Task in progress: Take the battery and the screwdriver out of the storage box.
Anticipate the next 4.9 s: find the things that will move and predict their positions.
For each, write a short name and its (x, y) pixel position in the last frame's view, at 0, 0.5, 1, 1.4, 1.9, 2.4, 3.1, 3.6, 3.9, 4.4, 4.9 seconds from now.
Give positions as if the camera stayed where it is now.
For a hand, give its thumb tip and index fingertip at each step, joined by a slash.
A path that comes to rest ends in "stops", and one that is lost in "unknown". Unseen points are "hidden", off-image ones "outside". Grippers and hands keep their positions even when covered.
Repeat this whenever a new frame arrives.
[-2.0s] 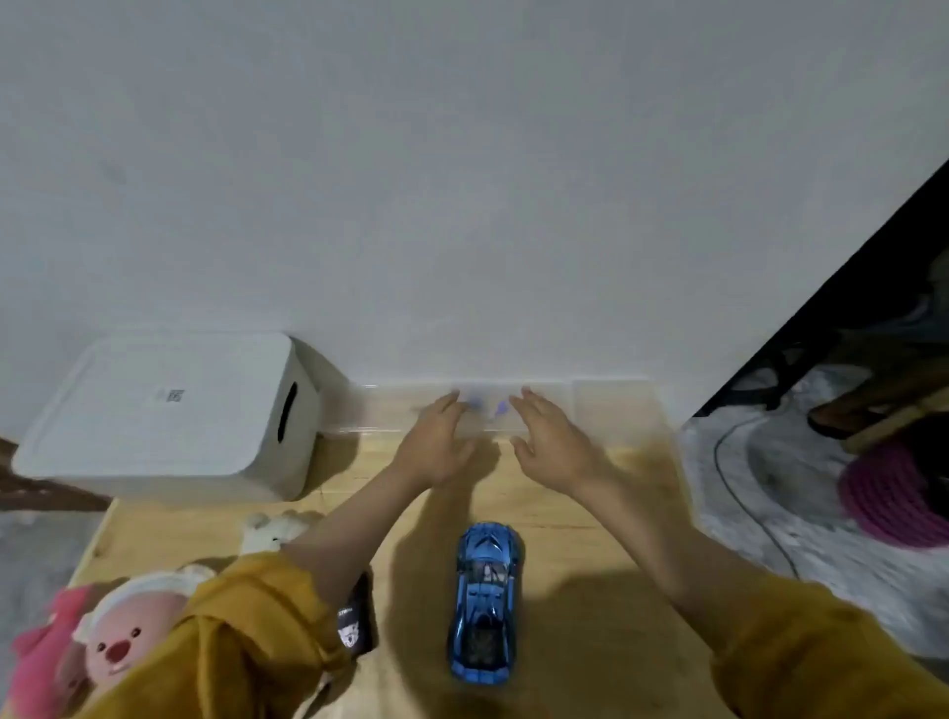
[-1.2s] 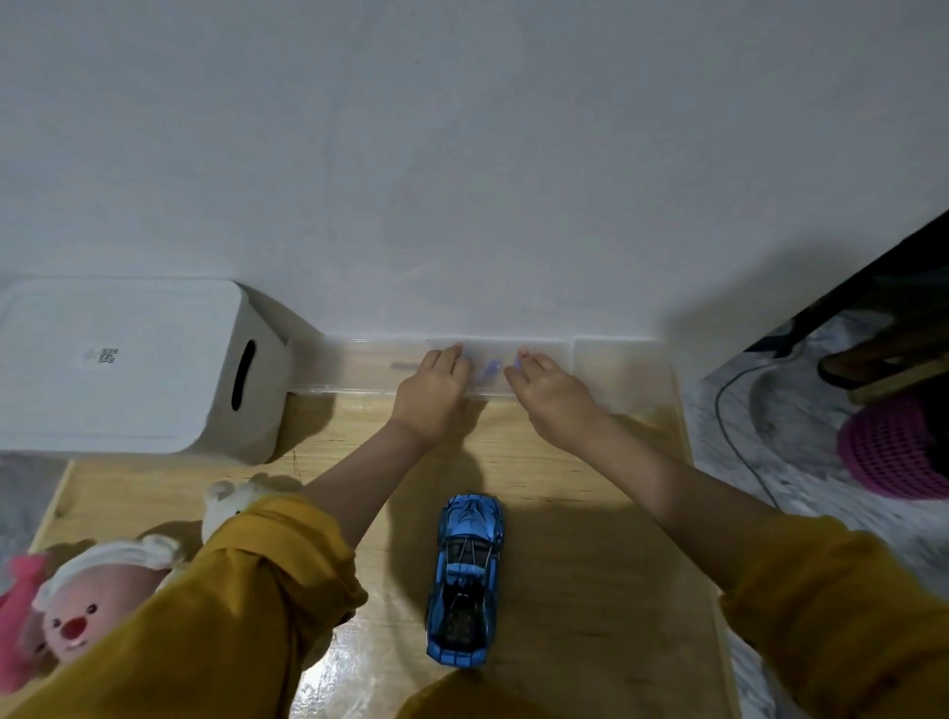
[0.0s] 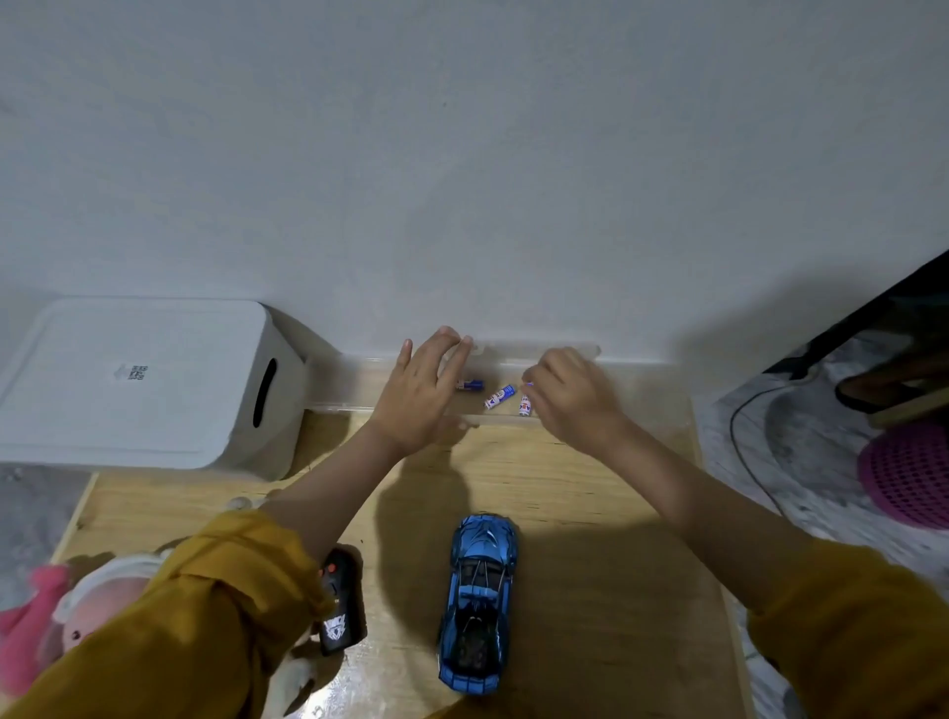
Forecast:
bunch of three blue-white batteries: (500, 396) (505, 394) (511, 393) (513, 399) (517, 406) (526, 468) (530, 460) (547, 476) stops
left hand: (466, 435)/(460, 344) (458, 433)/(450, 339) (461, 430)/(449, 340) (457, 431)/(447, 338) (459, 432)/(449, 340) (457, 443)/(449, 344) (452, 436)/(449, 352) (447, 436)/(449, 365) (459, 443)/(461, 410) stops
right hand: (533, 377)/(536, 380) (470, 419)/(470, 396) (487, 426)/(497, 388) (486, 434)/(504, 417) (490, 402)/(511, 407) (503, 473)/(523, 463) (520, 467)/(525, 437) (571, 375)/(568, 342) (560, 411)/(548, 394) (590, 436)/(558, 424) (586, 432)/(551, 414)

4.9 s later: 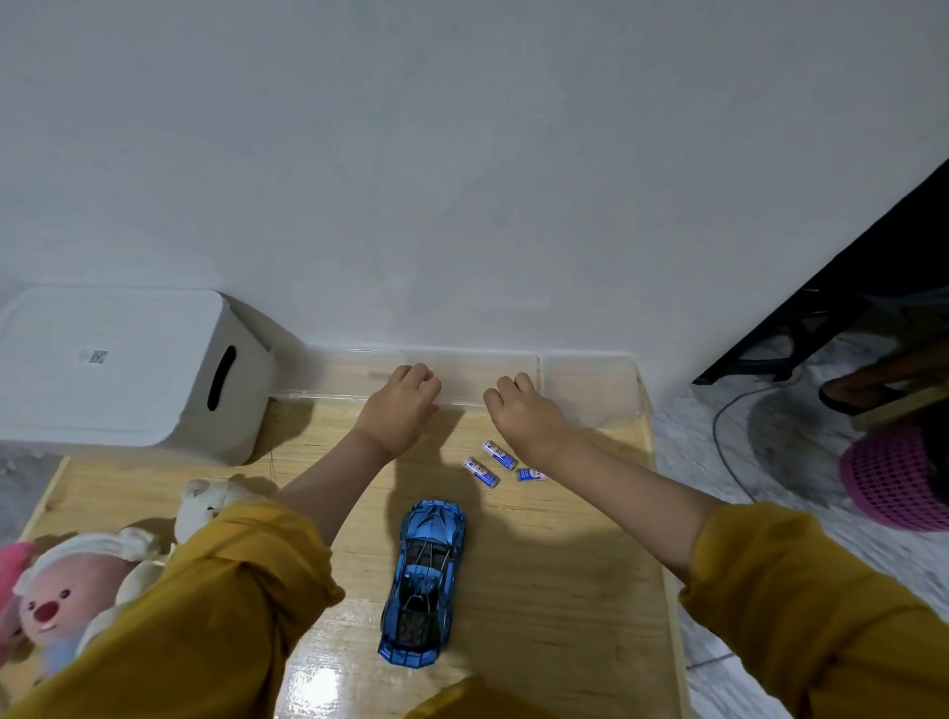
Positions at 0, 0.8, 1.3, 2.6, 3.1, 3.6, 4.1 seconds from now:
small black screwdriver: hidden hidden hidden (349, 381) (362, 376) (357, 374) (376, 410)
clear plastic box with hinged lid: (332, 374) (332, 374) (322, 374) (350, 372) (362, 369) (372, 369) (382, 373)
left hand: (422, 421)/(422, 404) (303, 408)/(313, 358) (306, 404)/(316, 370) (330, 409)/(293, 329) (333, 407)/(292, 323) (332, 408)/(290, 322) (320, 395)/(275, 324)
right hand: (537, 420)/(504, 402) (360, 409)/(352, 370) (395, 416)/(376, 405) (352, 344)/(376, 344) (387, 372)/(376, 373) (381, 375)/(373, 374) (389, 421)/(387, 406)

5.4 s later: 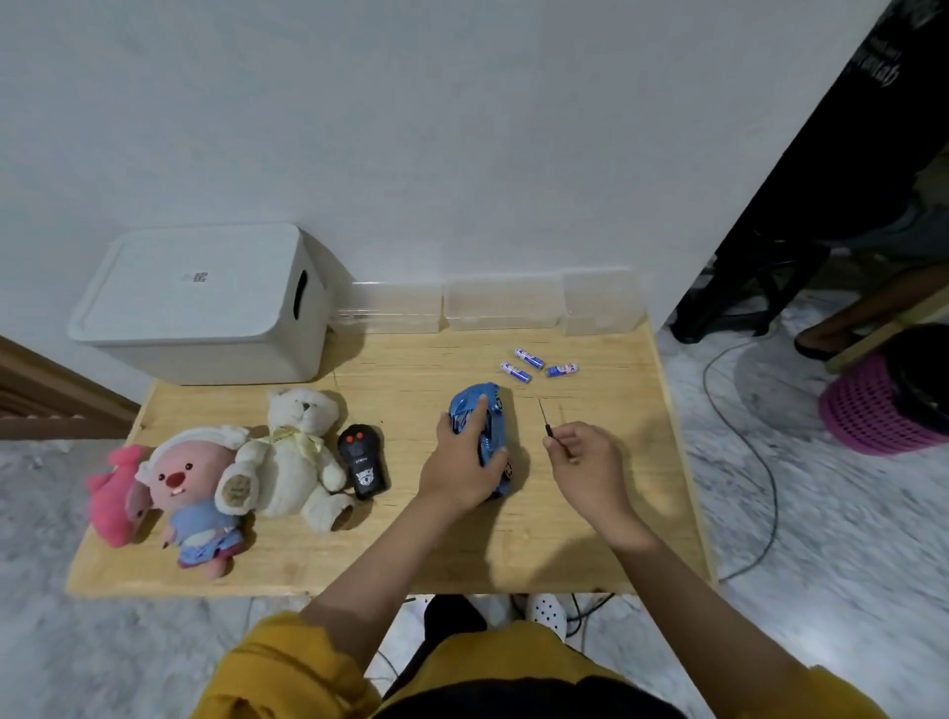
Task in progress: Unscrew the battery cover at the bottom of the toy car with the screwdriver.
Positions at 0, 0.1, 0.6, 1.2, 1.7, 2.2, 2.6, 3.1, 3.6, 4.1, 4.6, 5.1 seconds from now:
blue toy car: (482, 436) (483, 430) (476, 406) (477, 400) (465, 401) (427, 375) (400, 338) (393, 306) (386, 301) (392, 305) (389, 315) (387, 315)
small black screwdriver: (547, 426) (536, 424) (527, 393) (519, 377) (507, 386) (460, 337) (429, 298) (414, 258) (407, 256) (410, 262) (395, 253) (375, 249)
black battery cover: hidden hidden hidden hidden (466, 396) (429, 369) (398, 334) (395, 302) (388, 298) (394, 304) (390, 313) (388, 313)
left hand: (504, 447)/(483, 392) (501, 437)/(474, 383) (481, 409)/(458, 357) (466, 411)/(468, 352) (463, 405)/(446, 347) (432, 382)/(415, 340) (405, 350)/(379, 311) (402, 321)/(371, 276) (400, 320)/(369, 271) (408, 332)/(378, 277) (399, 340)/(372, 285) (400, 343)/(369, 285)
right hand: (549, 438)/(547, 437) (535, 435)/(536, 440) (519, 402)/(508, 406) (512, 381)/(504, 383) (504, 380)/(500, 378) (460, 347)/(455, 354) (439, 314)/(430, 318) (434, 259)/(433, 250) (438, 250)/(427, 249) (438, 257)/(429, 258) (412, 250)/(405, 230) (395, 248)/(401, 232)

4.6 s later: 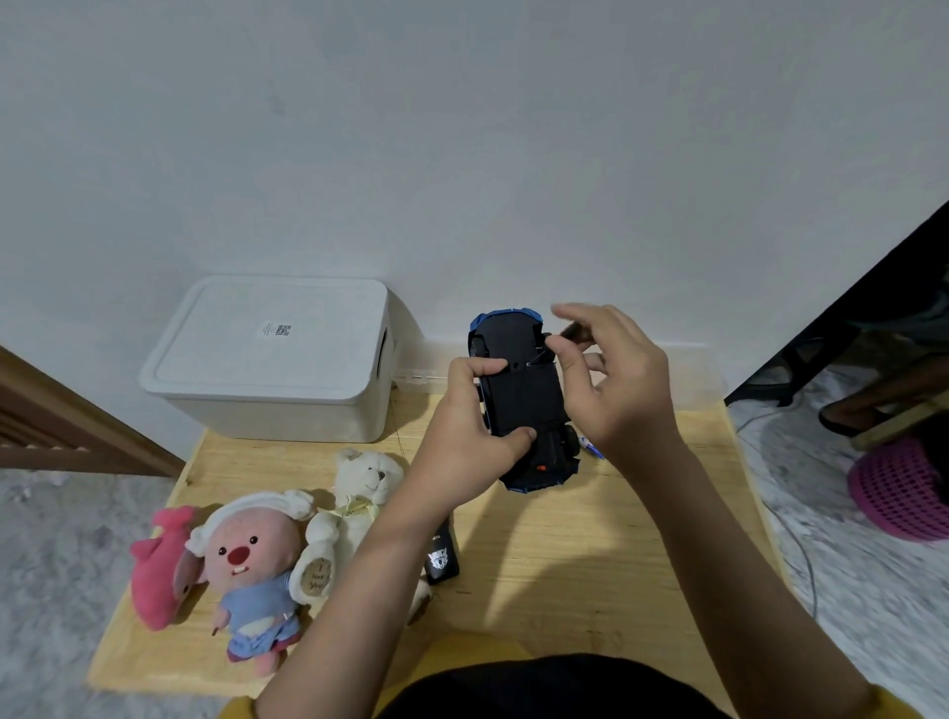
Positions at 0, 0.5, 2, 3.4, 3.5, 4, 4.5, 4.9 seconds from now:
blue toy car: (523, 399) (522, 399) (515, 397) (523, 454) stops
small black screwdriver: (558, 341) (549, 341) (541, 333) (623, 501) (621, 501) (629, 491) stops
black battery cover: (523, 396) (517, 399) (509, 380) (541, 452) (541, 452) (546, 444) (532, 445) (533, 446)
left hand: (532, 426)/(506, 365) (534, 430)/(503, 365) (522, 416)/(495, 367) (525, 465)/(505, 421) (523, 466)/(505, 421) (524, 463)/(509, 419) (520, 464)/(506, 417) (523, 471)/(514, 404)
right hand: (561, 334)/(556, 314) (553, 334)/(566, 319) (556, 335)/(561, 317) (636, 513)/(635, 495) (631, 517)/(630, 500) (604, 462)/(605, 445) (542, 445)/(544, 431) (542, 438)/(549, 441)

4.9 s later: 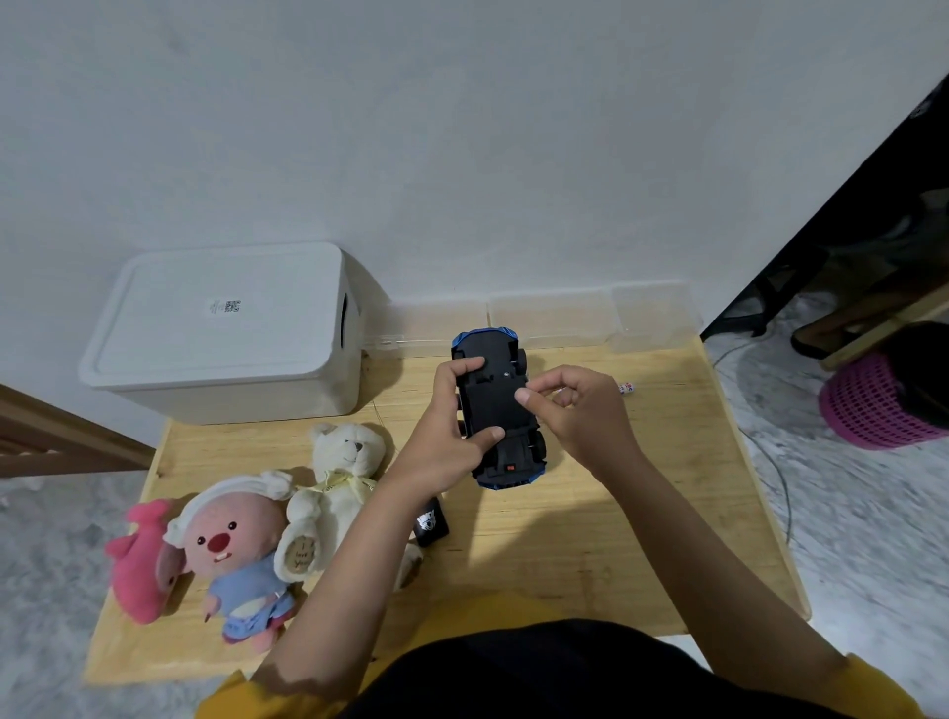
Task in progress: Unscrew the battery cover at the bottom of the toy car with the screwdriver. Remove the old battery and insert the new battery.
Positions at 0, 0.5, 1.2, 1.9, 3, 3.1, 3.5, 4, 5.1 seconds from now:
blue toy car: (498, 408) (498, 411) (495, 408) (509, 408) (495, 384) (495, 386) (503, 387) (570, 406) (535, 434)
black battery cover: (498, 403) (563, 401) (644, 487) (653, 488) stops
blue-white AA battery: hidden (495, 394) (491, 395) (507, 394) (501, 369) (501, 371) (507, 371) (575, 397) hidden
blue-white AA battery: hidden (501, 424) (499, 421) (513, 423) (500, 402) (499, 403) (510, 404) (574, 426) (545, 451)
blue-white AA battery: hidden (498, 409) (495, 408) (510, 408) (495, 387) (495, 388) (503, 390) (568, 411) (540, 436)
left hand: (500, 428)/(485, 360) (494, 430)/(489, 349) (491, 430)/(485, 360) (519, 448)/(502, 359) (524, 428)/(488, 338) (525, 429)/(487, 340) (526, 435)/(495, 343) (582, 459)/(555, 363) (548, 485)/(521, 390)
right hand: (517, 392)/(524, 395) (588, 399)/(590, 403) (660, 477)/(662, 476) (606, 420)/(607, 409) (507, 377)/(526, 366) (506, 371)/(524, 367) (517, 365)/(527, 352) (583, 393)/(596, 383) (577, 460)/(558, 439)

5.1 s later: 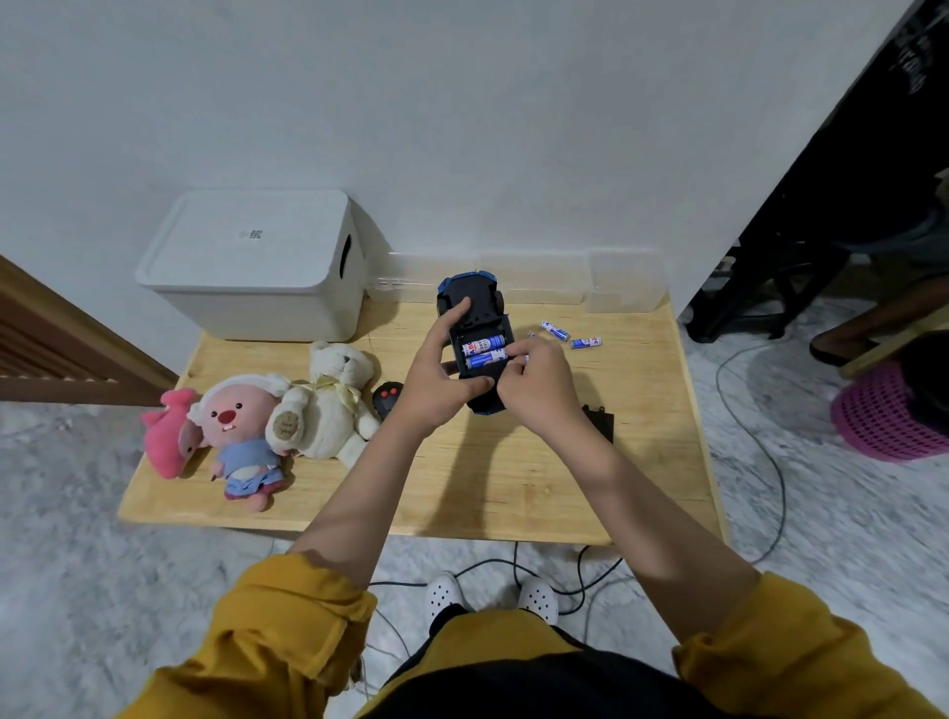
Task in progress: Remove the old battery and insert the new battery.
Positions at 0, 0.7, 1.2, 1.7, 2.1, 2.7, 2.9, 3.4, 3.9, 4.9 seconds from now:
blue toy car: (479, 342) (481, 346) (477, 344) (481, 344) (478, 348) (468, 347) (462, 350) (464, 378) (468, 398) (476, 385)
blue-white AA battery: (486, 357) (490, 361) (537, 360) hidden hidden hidden hidden hidden hidden hidden
blue-white AA battery: (483, 344) (486, 348) (481, 346) (491, 346) (489, 349) (479, 349) (470, 353) (509, 343) hidden hidden
left hand: (487, 386)/(471, 304) (489, 392)/(474, 306) (486, 390)/(468, 304) (505, 398)/(472, 302) (509, 402)/(476, 305) (494, 402)/(468, 309) (486, 400)/(459, 310) (472, 425)/(457, 337) (465, 435)/(466, 359) (575, 340)/(556, 302)
right hand: (512, 367)/(502, 352) (499, 348)/(514, 348) (538, 317)/(533, 342) (491, 348)/(501, 354) (484, 356)/(510, 363) (476, 353)/(494, 368) (471, 360)/(467, 329) (507, 344)/(508, 344) (516, 342)/(504, 342) (620, 311)/(622, 312)

